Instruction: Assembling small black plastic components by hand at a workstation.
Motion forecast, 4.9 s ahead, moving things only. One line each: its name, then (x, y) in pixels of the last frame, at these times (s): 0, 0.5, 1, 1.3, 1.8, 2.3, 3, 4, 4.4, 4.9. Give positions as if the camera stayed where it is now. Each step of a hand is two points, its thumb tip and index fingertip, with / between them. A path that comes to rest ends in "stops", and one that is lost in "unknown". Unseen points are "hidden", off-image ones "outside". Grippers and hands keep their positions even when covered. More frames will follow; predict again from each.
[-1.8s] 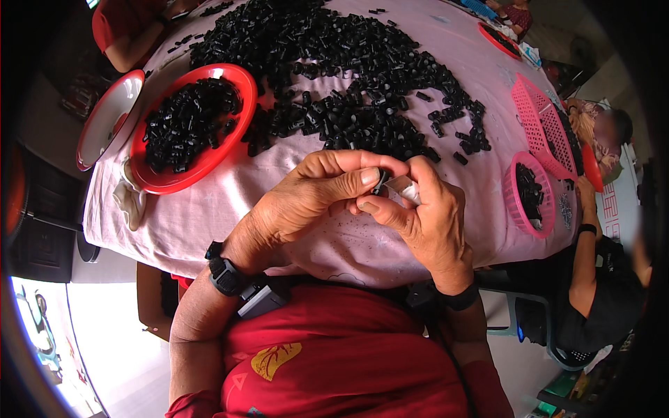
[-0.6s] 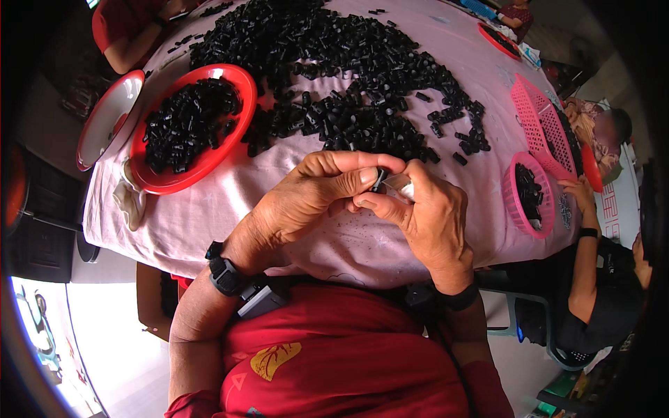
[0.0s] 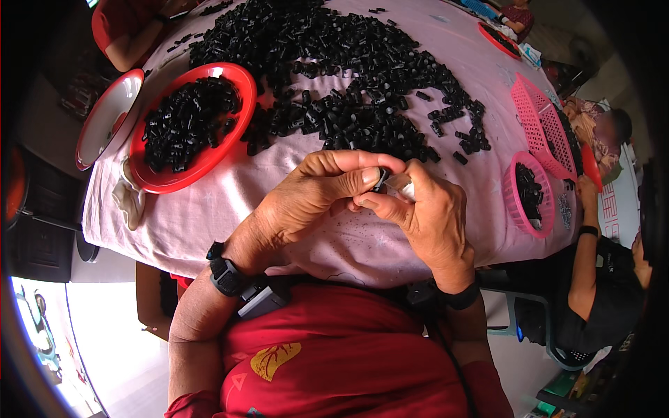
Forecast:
small blade with white wrapped handle: (406, 191) (411, 191) (410, 191) (407, 191) (406, 190) (406, 192) (430, 196) (411, 192) stops
left hand: (374, 174)/(393, 167) (372, 173)/(392, 166) (375, 173)/(392, 170) (375, 173)/(392, 170) (373, 173)/(391, 169) (376, 173)/(391, 164) (370, 158)/(385, 158) (379, 169)/(398, 168) stops
right hand: (359, 203)/(400, 185) (365, 204)/(405, 186) (364, 201)/(406, 185) (363, 200)/(405, 184) (364, 198)/(403, 184) (362, 200)/(404, 188) (393, 180)/(400, 164) (363, 204)/(405, 188) stops

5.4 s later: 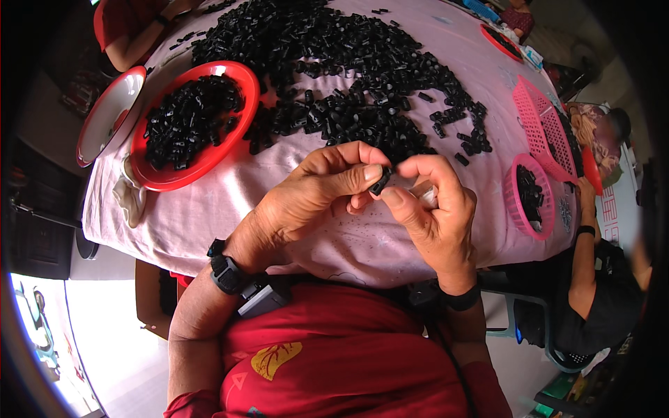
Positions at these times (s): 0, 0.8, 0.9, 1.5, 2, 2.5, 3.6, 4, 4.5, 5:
small black plastic component: (380, 181) (383, 173) (384, 177) (381, 186) (383, 187) (382, 187) (393, 165) (363, 149) (325, 156) (332, 181)
small blade with white wrapped handle: (428, 198) (423, 197) (420, 193) (410, 193) (410, 195) (409, 195) (447, 172) (414, 145) (432, 205) (463, 216)
left hand: (374, 172)/(385, 168) (375, 163)/(390, 164) (376, 166)/(391, 168) (382, 169)/(395, 174) (383, 169)/(396, 175) (382, 170)/(395, 175) (395, 150)/(407, 147) (361, 132)/(378, 129) (320, 155)/(338, 151) (329, 191)/(350, 175)
right hand: (384, 193)/(403, 173) (379, 194)/(402, 188) (373, 199)/(405, 187) (361, 208)/(407, 189) (364, 207)/(408, 191) (362, 209)/(408, 196) (410, 153)/(404, 153) (377, 138)/(370, 135) (417, 204)/(426, 199) (448, 211)/(456, 206)

